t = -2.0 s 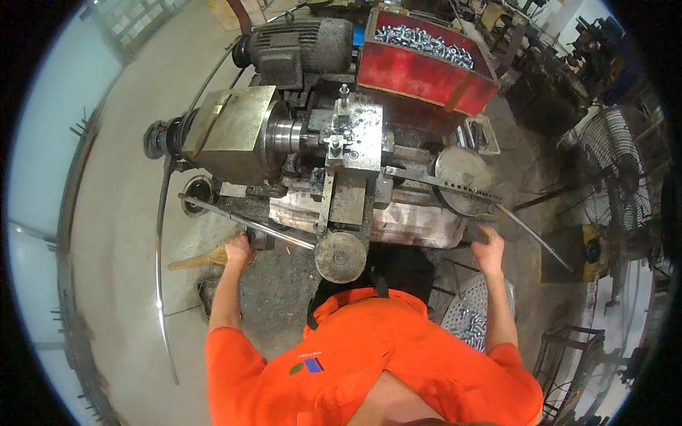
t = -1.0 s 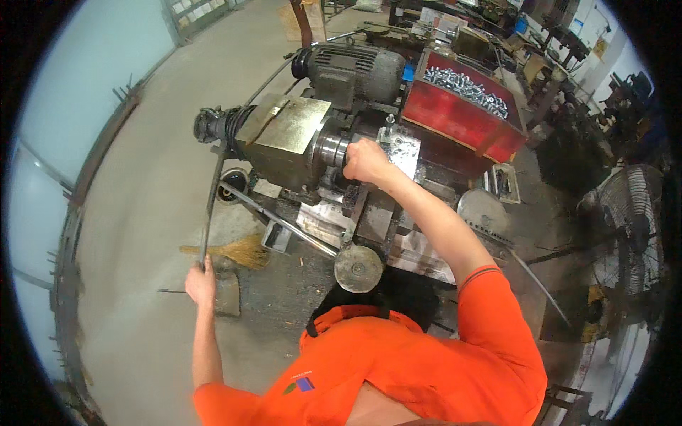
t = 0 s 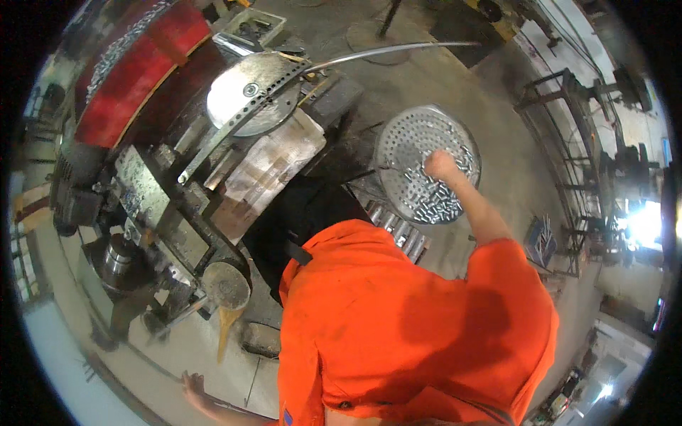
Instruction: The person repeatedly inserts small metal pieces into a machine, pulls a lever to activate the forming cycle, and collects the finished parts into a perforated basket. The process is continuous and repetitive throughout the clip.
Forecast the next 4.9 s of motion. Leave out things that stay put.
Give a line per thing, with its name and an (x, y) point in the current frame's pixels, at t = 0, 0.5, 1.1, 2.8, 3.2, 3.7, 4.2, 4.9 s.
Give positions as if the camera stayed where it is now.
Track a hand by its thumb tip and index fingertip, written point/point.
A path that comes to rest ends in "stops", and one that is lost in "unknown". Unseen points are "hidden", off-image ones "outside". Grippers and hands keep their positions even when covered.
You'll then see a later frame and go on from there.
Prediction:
long curved steel clamping lever: (160, 367) (164, 371) (176, 411) (199, 395) (183, 403) stops
steel feed lever with large disc: (384, 49) (384, 49) (384, 49) (384, 49) (384, 49) (384, 49) (387, 67) (357, 155)
steel lathe tool carriage: (142, 190) (142, 190) (142, 190) (142, 190) (142, 190) (142, 190) (142, 190) (132, 202)
small metal piece: hidden hidden (200, 255) hidden hidden (132, 230) stops
left hand: (186, 375)/(185, 373) (190, 377)/(183, 378) (188, 284)/(203, 272) (231, 389)/(230, 391) (204, 409)/(199, 410) (212, 315)/(206, 314) (158, 335)/(165, 332) (162, 324)/(169, 324)
right hand: (427, 168)/(429, 166) (400, 184)/(403, 182) (223, 284)/(208, 284) (131, 234)/(130, 225) (134, 230)/(134, 224) (248, 146)/(228, 138) (405, 76)/(408, 68) (385, 185)/(381, 177)

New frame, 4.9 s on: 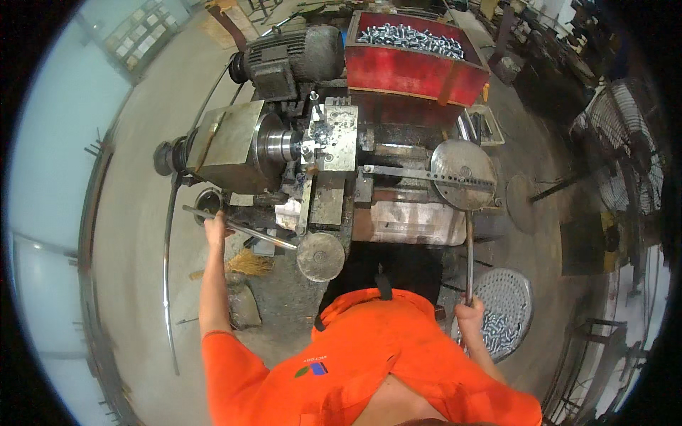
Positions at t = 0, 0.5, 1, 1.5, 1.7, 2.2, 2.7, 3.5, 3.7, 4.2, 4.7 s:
long curved steel clamping lever: (166, 261) (166, 261) (166, 261) (166, 261) (168, 248) (189, 256) (185, 231) (172, 227) (180, 237) (185, 285) (185, 285)
steel feed lever with large disc: (470, 272) (540, 224) stops
left hand: (220, 212)/(223, 218) (222, 210)/(229, 217) (270, 240)/(261, 246) (253, 252)/(246, 250) (183, 246)/(182, 242) (193, 285)/(197, 298) (197, 247)/(198, 246) (179, 252)/(183, 251) (187, 252)/(186, 251) (210, 235)/(209, 228) (322, 227)/(324, 242)
right hand: (463, 305)/(465, 299) (537, 230)/(551, 215) (462, 275)/(467, 261) (414, 177)/(410, 157) (319, 153)/(311, 137) (293, 159)/(295, 150) (402, 137)/(390, 106) (476, 324)/(478, 321) (478, 322)/(480, 319) (459, 262)/(458, 258) (340, 252)/(328, 238)

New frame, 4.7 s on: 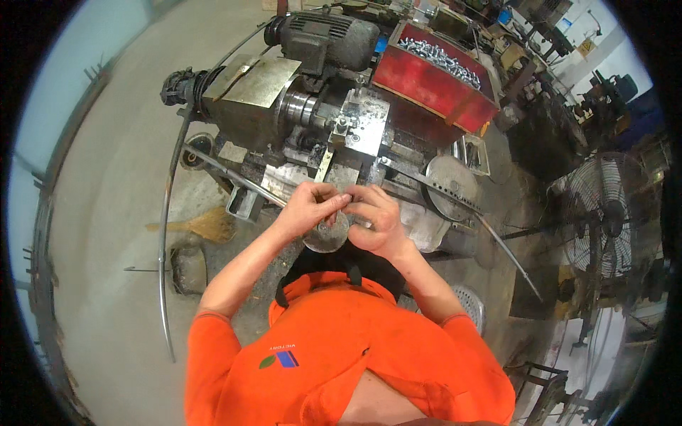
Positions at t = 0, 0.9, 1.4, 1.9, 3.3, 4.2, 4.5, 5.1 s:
long curved steel clamping lever: (163, 229) (163, 229) (132, 207) (138, 193) stops
steel feed lever with large disc: (509, 253) (509, 253) (509, 253) (509, 253) (443, 278) (512, 255) stops
small metal piece: (350, 198) hidden hidden (324, 117) stops
left hand: (347, 197)/(340, 213) (150, 245)/(144, 244) (122, 237)/(119, 233) (185, 199)/(178, 199) (209, 156)/(210, 162) (232, 202)/(219, 198) (248, 208)/(238, 209) (175, 184)/(176, 178)
right hand: (357, 225)/(350, 209) (322, 122)/(323, 120) (331, 127)/(328, 123) (357, 148)/(351, 129) (424, 311)/(427, 306) (448, 271)/(464, 256) (432, 275)/(437, 265) (353, 135)/(349, 118)

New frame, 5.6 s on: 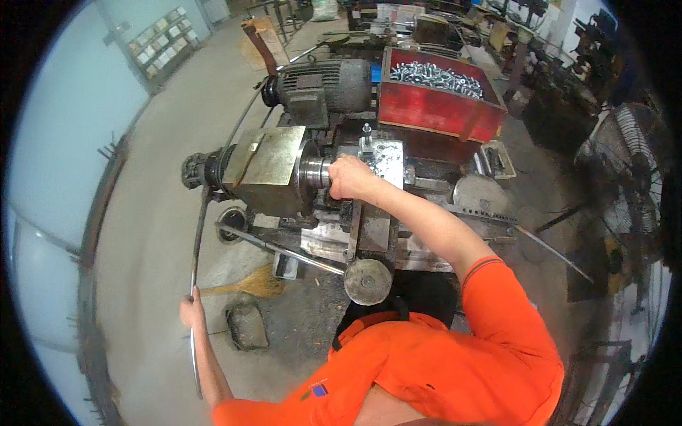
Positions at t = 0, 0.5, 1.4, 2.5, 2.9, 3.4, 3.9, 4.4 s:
long curved steel clamping lever: (195, 272) (216, 274) (208, 244) (204, 248) (224, 275) (224, 275) (224, 275) (215, 287)
small metal piece: hidden hidden hidden hidden (373, 252) (366, 273) hidden hidden
left hand: (194, 285)/(190, 297) (220, 292)/(215, 305) (216, 270)/(215, 271) (215, 269)/(205, 262) (359, 246)/(365, 246) (372, 277)/(366, 284) (291, 254)/(295, 245) (229, 321)/(218, 318)
right hand: (339, 189)/(340, 180) (346, 185)/(348, 178) (528, 254)/(529, 242) (501, 321)/(502, 321) (391, 291)/(393, 286) (389, 301)/(382, 294) (362, 230)/(351, 215) (345, 181)/(347, 177)

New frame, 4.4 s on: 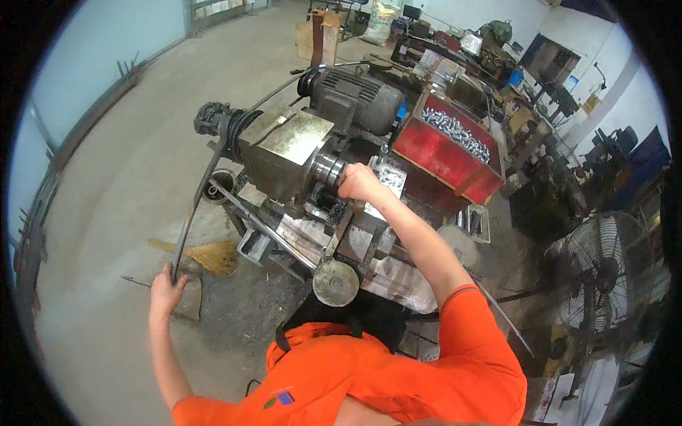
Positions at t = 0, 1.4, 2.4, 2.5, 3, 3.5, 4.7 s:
long curved steel clamping lever: (183, 236) (164, 220) (164, 220) (164, 220) (164, 220) (164, 220) (185, 224)
steel feed lever with large disc: (505, 316) (506, 317) (443, 331) (460, 327) (504, 313) stops
left hand: (183, 277)/(172, 270) (238, 233)/(234, 223) (233, 197)/(233, 210) (231, 200)/(232, 213) (239, 233)/(229, 228) (251, 254)/(241, 250) (184, 253)/(178, 256)
right hand: (345, 187)/(347, 185) (496, 326)/(506, 314) (426, 359)/(428, 360) (451, 356)/(458, 354) (470, 319)/(492, 306) (460, 315)/(467, 302) (404, 159)/(404, 140)

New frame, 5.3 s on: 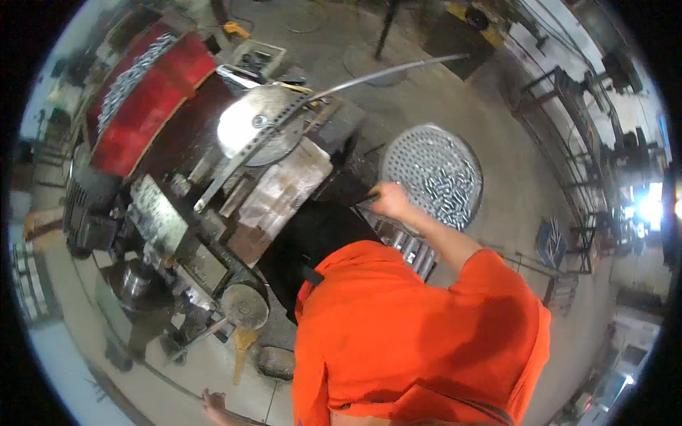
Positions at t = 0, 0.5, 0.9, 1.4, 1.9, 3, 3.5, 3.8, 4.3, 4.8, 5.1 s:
long curved steel clamping lever: (176, 386) (172, 384) (182, 395) (196, 423) (196, 423) (187, 408) (197, 406) stops
steel feed lever with large disc: (384, 72) (384, 72) (384, 72) (384, 72) (384, 72) (384, 72) (384, 72) (399, 83) (370, 175) (395, 120) (396, 76)
steel cross-slide lever with small disc: (197, 340) (197, 340) (197, 340) (197, 340) (197, 340) (197, 340) (197, 340) (197, 340) (194, 337) (198, 332) (204, 323)
steel lathe tool carriage: (158, 215) (158, 215) (158, 215) (158, 215) (158, 215) (158, 215) (158, 215) (158, 215) (164, 206) (171, 200) (181, 188)
small metal piece: hidden hidden hidden (229, 246) (161, 225) hidden (163, 231) stops
left hand: (203, 391)/(204, 389) (197, 390)/(197, 390) (199, 390)/(188, 393) (204, 288)/(227, 289) (166, 370)/(164, 364) (201, 417)/(193, 417) (218, 332)/(212, 327) (190, 346)/(188, 345) (174, 338)/(181, 338) (177, 336)/(187, 336) (188, 342)/(195, 339)
right hand: (375, 205)/(372, 194) (429, 172)/(433, 169) (404, 167)/(407, 164) (237, 293)/(219, 294) (163, 252)/(156, 248) (158, 246)/(146, 244) (345, 94)/(334, 81) (409, 94)/(409, 84) (392, 204)/(391, 197) (413, 129)/(416, 119) (373, 99)/(374, 68)

